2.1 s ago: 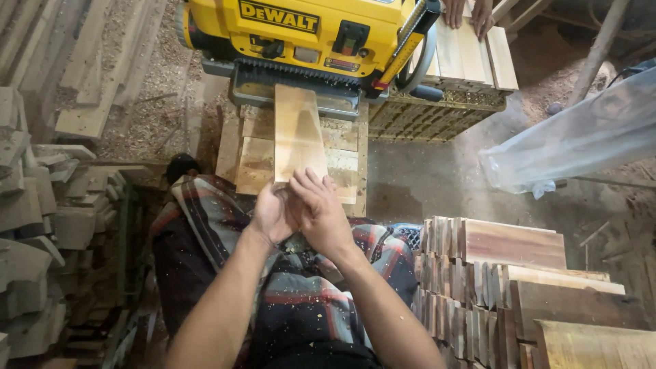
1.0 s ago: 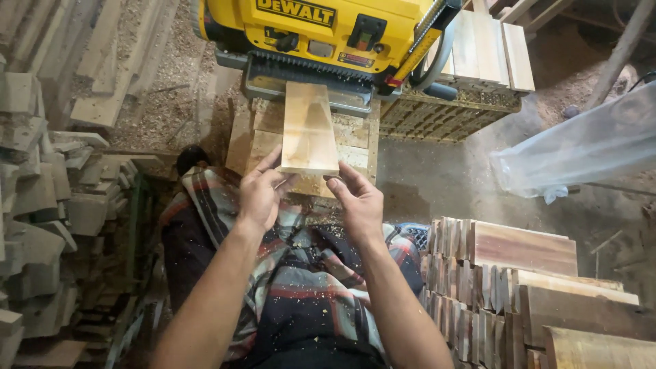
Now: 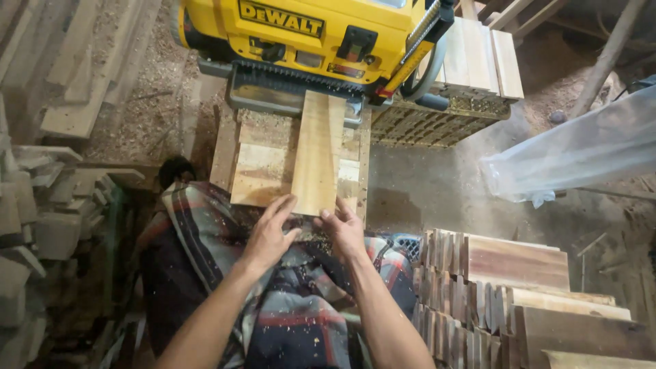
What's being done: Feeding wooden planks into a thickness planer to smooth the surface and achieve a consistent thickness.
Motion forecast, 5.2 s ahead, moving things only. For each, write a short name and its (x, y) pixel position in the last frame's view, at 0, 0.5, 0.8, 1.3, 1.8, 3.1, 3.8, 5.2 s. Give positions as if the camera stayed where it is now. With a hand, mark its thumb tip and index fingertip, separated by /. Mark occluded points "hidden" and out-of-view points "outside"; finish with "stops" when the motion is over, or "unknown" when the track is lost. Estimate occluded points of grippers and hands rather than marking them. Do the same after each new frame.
pale wide wooden plank: (319, 153) (309, 114) (311, 105) (312, 89) (312, 89) hidden hidden hidden
left hand: (299, 232)/(297, 198) (294, 160)/(290, 145) (298, 144)/(297, 127) (300, 132)/(284, 97) (300, 139)/(279, 105) (301, 134)/(278, 104) (302, 130)/(278, 102) (302, 135)/(277, 104)
right hand: (321, 211)/(335, 194) (314, 157)/(331, 146) (316, 136)/(333, 125) (328, 141)/(346, 114) stops

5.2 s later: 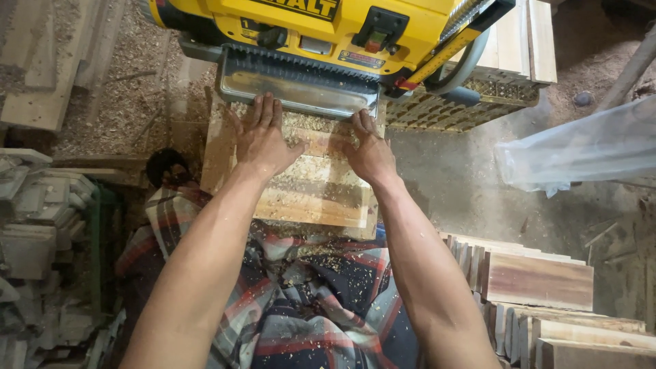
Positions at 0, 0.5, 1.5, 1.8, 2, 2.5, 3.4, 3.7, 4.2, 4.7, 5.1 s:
yellow-stained wooden plank: hidden hidden outside outside outside outside (383, 217) (361, 213) (352, 174) (275, 147) (319, 159)
left hand: (307, 142)/(277, 102) (308, 143)/(278, 101) outside outside outside outside/(623, 352) (336, 219)/(347, 209) (348, 253)/(363, 236) (337, 215)/(325, 187) (275, 196)/(263, 184) (319, 235)/(306, 208)
right hand: (343, 146)/(354, 116) (341, 147)/(353, 116) outside outside outside outside (348, 269)/(374, 237) (336, 260)/(360, 234) (354, 234)/(370, 217) (295, 206)/(312, 185) (323, 222)/(346, 197)

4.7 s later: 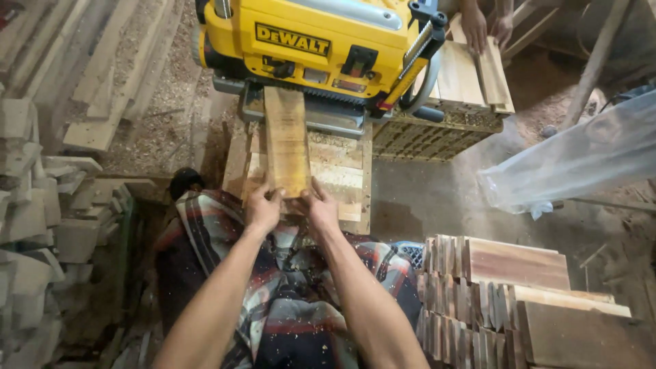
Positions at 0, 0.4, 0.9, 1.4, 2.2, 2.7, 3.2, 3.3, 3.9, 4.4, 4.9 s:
yellow-stained wooden plank: (287, 141) (321, 148) (322, 127) (327, 109) (330, 95) (330, 95) hidden hidden hidden hidden hidden
left hand: (285, 188)/(275, 180) (322, 212)/(311, 194) (305, 175)/(303, 158) (308, 142)/(306, 132) (316, 139)/(294, 114) stops
right hand: (302, 189)/(316, 176) (326, 202)/(344, 186) (324, 176)/(328, 158) (335, 143)/(342, 125) (337, 138)/(347, 119) (340, 144)/(347, 121) stops

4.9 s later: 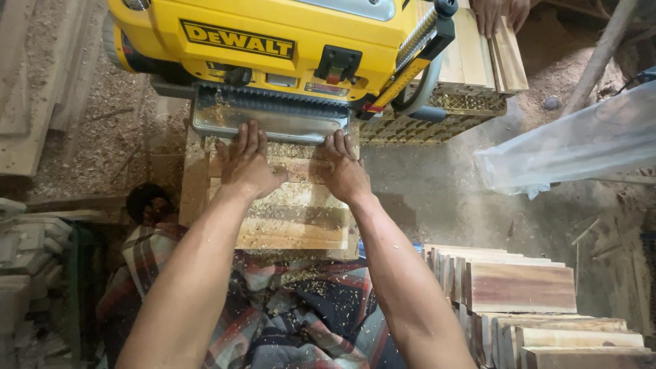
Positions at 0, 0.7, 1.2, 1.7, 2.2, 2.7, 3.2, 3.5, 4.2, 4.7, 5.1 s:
dark brown wooden plank: (588, 359) (588, 359) (588, 359) (588, 359) (588, 359) outside outside outside (455, 260) (309, 200) (293, 199)
left hand: (287, 169)/(260, 135) (287, 169)/(260, 134) (291, 172)/(259, 136) (325, 197)/(297, 171) outside/(533, 337) outside/(545, 345) outside/(588, 368) (586, 367)/(560, 334) (433, 293)/(415, 256) (294, 246)/(272, 219) (292, 264)/(264, 224)
right hand: (317, 169)/(327, 138) (318, 169)/(327, 137) (319, 175)/(320, 148) (432, 285)/(448, 264) outside outside outside outside (471, 325)/(467, 290) (328, 253)/(332, 227) (302, 275)/(323, 225)

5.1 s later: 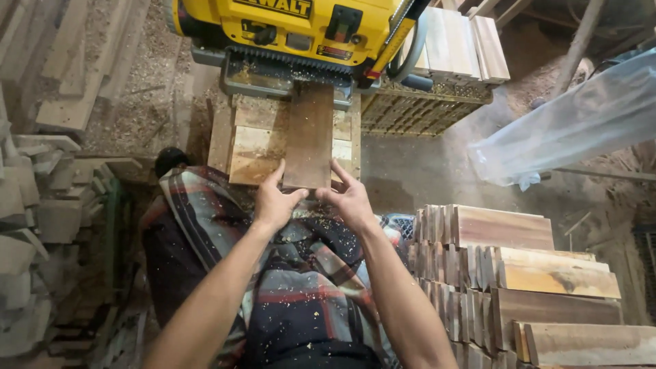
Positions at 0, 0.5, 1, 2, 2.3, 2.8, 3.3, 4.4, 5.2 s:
dark brown wooden plank: (310, 135) (320, 114) (309, 134) (317, 115) (299, 133) (300, 162) (289, 231) (281, 210) (281, 210)
narrow orange plank with dark knot: (560, 280) (560, 280) (560, 280) (560, 280) (560, 280) (560, 280) (560, 280) (560, 280) (486, 207)
left hand: (307, 194)/(284, 162) (318, 165)/(291, 124) (305, 199)/(289, 168) (314, 179)/(298, 158) (246, 143)/(231, 136) (262, 180)/(244, 161) (242, 256)/(222, 251) (484, 267)/(487, 247) (452, 232)/(443, 226)
right hand: (317, 194)/(334, 159) (337, 158)/(353, 129) (315, 194)/(327, 167) (323, 160)/(341, 144) (350, 175)/(349, 157) (336, 191)/(347, 169) (338, 255)/(337, 231) (466, 285)/(493, 277) (453, 245)/(476, 235)

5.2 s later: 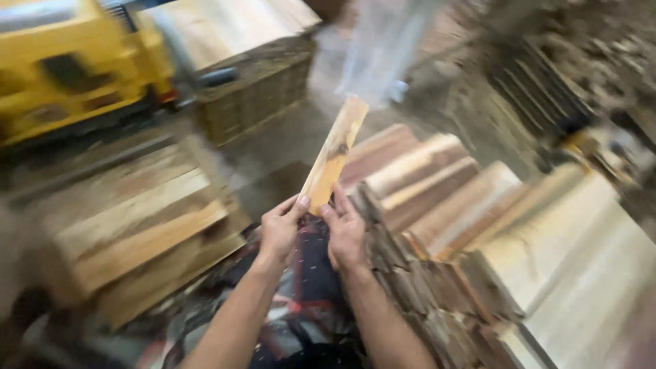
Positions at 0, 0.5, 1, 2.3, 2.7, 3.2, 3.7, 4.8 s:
narrow orange plank with dark knot: (334, 155) (150, 186) (131, 200) (99, 142) (94, 134) (84, 127) hidden hidden
left hand: (310, 199)/(306, 195) (179, 236)/(148, 220) (168, 254)/(144, 244) (112, 159)/(77, 157) (100, 147)/(83, 153) (121, 173)/(75, 155) (120, 180)/(84, 165) (113, 179)/(80, 164)
right hand: (320, 207)/(337, 185) (182, 221)/(184, 195) (169, 255)/(153, 227) (132, 163)/(140, 156) (123, 151)/(144, 144) (133, 160)/(129, 142) (139, 175)/(131, 143) (136, 180)/(131, 143)

